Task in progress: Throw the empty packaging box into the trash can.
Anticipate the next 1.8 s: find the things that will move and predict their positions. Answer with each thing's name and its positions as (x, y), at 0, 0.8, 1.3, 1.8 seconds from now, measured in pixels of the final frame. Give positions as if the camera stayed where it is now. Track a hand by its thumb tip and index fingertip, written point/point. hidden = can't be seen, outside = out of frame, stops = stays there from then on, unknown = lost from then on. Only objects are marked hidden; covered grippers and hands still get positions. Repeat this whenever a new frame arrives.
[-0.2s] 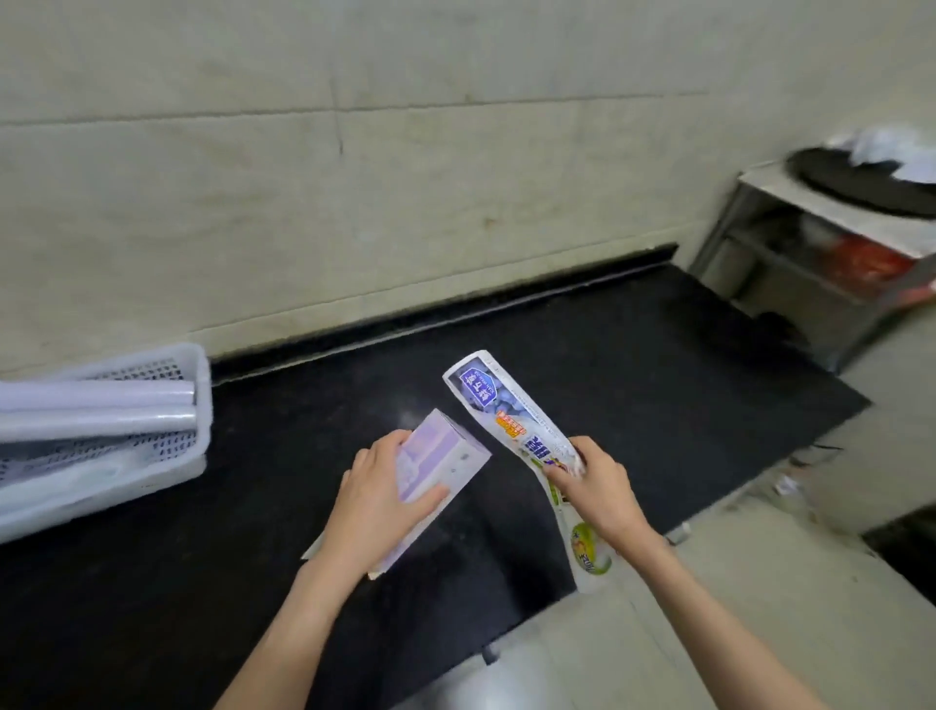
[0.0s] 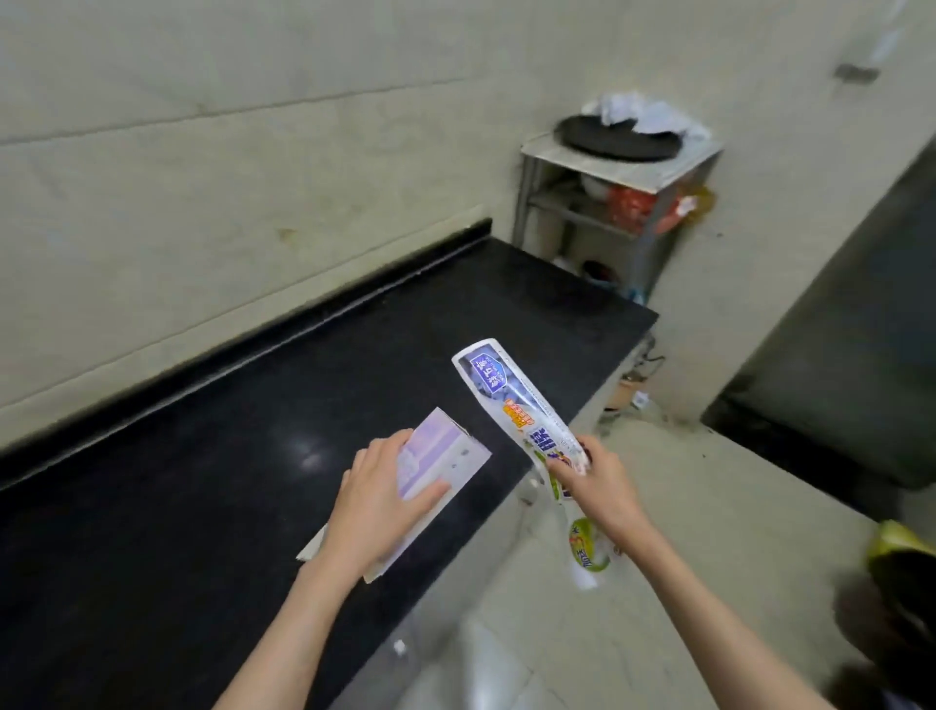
purple and white cardboard box: (417, 480) outside outside outside
printed plastic cling film wrapper: (541, 442) outside outside outside
left hand: (444, 475)/(413, 424) outside outside outside
right hand: (546, 462)/(555, 451) outside outside outside

